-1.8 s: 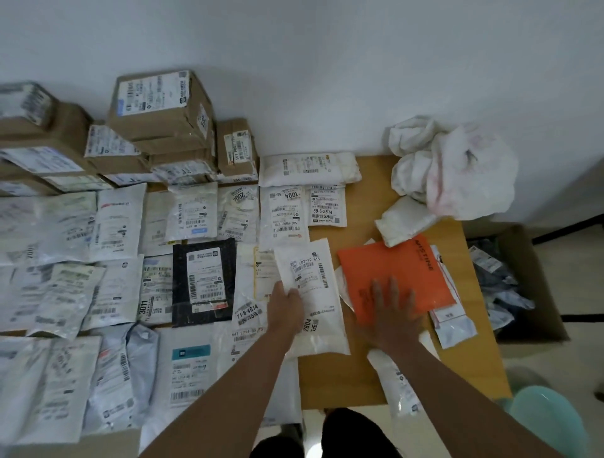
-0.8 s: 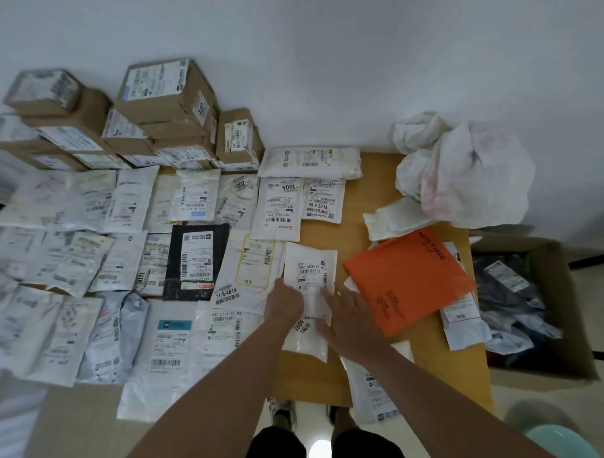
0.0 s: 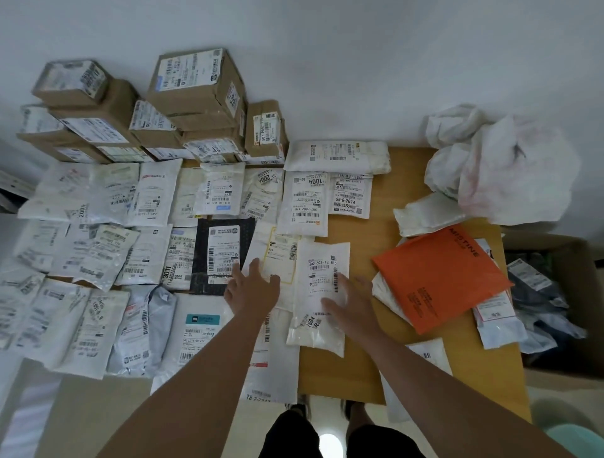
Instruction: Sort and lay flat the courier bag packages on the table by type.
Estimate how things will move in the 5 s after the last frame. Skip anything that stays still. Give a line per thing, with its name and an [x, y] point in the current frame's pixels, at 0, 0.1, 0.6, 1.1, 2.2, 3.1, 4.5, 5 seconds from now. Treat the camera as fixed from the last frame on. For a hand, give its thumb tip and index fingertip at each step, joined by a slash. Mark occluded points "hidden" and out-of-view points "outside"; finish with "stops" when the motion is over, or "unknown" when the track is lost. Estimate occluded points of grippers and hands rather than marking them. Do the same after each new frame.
long white mailer marked 2604: [320, 297] [321, 295] [315, 287] [316, 287] [336, 290] [320, 285] [334, 317] [334, 315]
orange Mistine mailer: [442, 278] [442, 278] [442, 278] [437, 271] [392, 259] [393, 293] [350, 259] [351, 260]
flat white envelope: [385, 292] [385, 292] [385, 292] [385, 292] [385, 292] [385, 292] [418, 259] [409, 275]
left hand: [273, 277]/[257, 261] [271, 276]/[259, 267] [254, 283]/[257, 269] [324, 271]/[322, 255] [384, 285]/[382, 280] [327, 273]/[287, 259] [334, 274]/[333, 257] [336, 272]/[338, 266]
right hand: [324, 300]/[339, 272] [323, 297]/[341, 271] [317, 285]/[337, 264] [401, 282]/[427, 272] [390, 274]/[381, 273] [432, 315]/[428, 314] [397, 281]/[408, 273] [372, 264]/[383, 245]

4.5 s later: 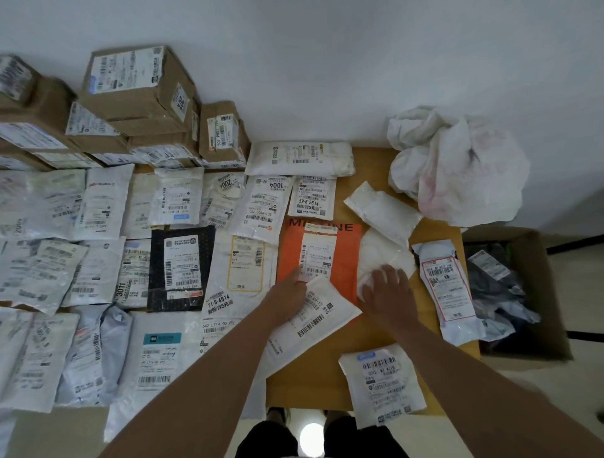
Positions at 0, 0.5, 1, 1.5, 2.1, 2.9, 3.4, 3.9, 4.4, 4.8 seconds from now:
long white mailer marked 2604: [302, 326] [303, 323] [301, 315] [305, 308] [292, 342] [304, 346] [305, 332] [306, 328] stops
small white mailer with blue-marked label: [382, 384] [382, 384] [382, 384] [382, 384] [378, 388] [417, 369] [417, 369] [409, 379] [369, 408] [306, 403]
flat white envelope: [385, 262] [377, 278] stops
left hand: [301, 282]/[300, 264] [303, 279]/[307, 271] [295, 272]/[305, 282] [291, 281]/[294, 273] [278, 313]/[289, 308] [320, 326]/[320, 302] [301, 353]/[303, 304] [328, 366]/[328, 348] [339, 398]/[337, 396] [286, 387]/[273, 383]
right hand: [365, 285]/[376, 275] [339, 270]/[350, 249] [331, 263]/[342, 241] [318, 286]/[321, 274] [365, 355]/[377, 347] [333, 369]/[353, 328] [344, 374]/[359, 341] [389, 385]/[416, 345] [357, 414]/[396, 372] [302, 406]/[333, 358]

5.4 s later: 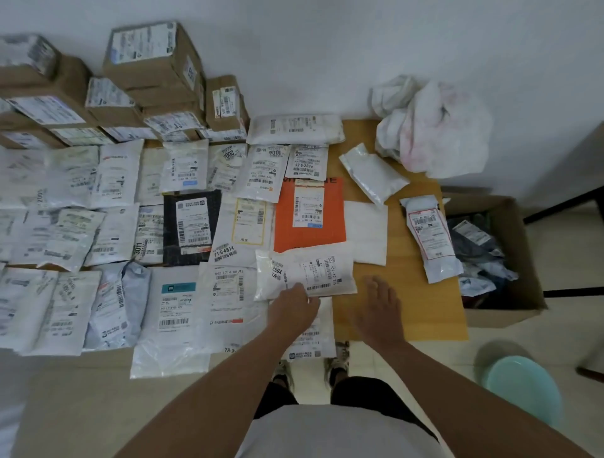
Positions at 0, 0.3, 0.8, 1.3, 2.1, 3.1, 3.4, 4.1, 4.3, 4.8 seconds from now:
small white mailer with blue-marked label: [310, 330] [323, 328] stops
flat white envelope: [365, 233] [365, 233] [370, 227] [394, 225] [369, 227] [373, 225] [371, 226] [373, 217] [368, 204] [367, 195]
small puffy white pouch: [373, 174] [373, 174] [373, 174] [373, 174] [375, 171] [358, 153] [362, 152] [361, 142] stops
gray mailer with red-bordered label: [431, 237] [431, 237] [431, 237] [431, 237] [431, 237] [431, 237] [431, 237] [431, 237] [425, 243] [415, 229]
left hand: [314, 295]/[305, 298] [364, 256]/[359, 251] [378, 246]/[369, 234] [370, 192]/[378, 211] [381, 233]/[378, 226] [375, 240]/[380, 218] [375, 241]/[379, 222] [379, 233]/[379, 210] [375, 222]/[371, 198] [376, 215]/[369, 188]
right hand: [350, 314]/[365, 283] [398, 260]/[404, 253] [377, 244]/[380, 246] [400, 250]/[400, 245] [389, 208]/[388, 190] [363, 152]/[369, 164] [371, 155]/[371, 169] [395, 180]/[392, 181] [420, 219]/[429, 210] [404, 217]/[420, 205]

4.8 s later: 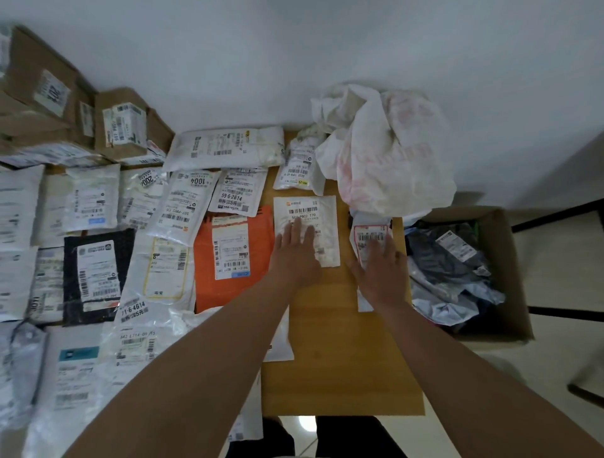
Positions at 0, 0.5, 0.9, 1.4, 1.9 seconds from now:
gray mailer with red-bordered label: [374, 260] [362, 248] [359, 251] [365, 281] [327, 320]
left hand: [315, 258]/[309, 223] [313, 266]/[308, 236] [282, 272]/[278, 254] [242, 291]/[241, 276] [186, 328]/[190, 306]
right hand: [350, 258]/[372, 241] [349, 265]/[364, 243] [346, 279]/[362, 254] [344, 312]/[368, 290] [303, 373]/[321, 340]

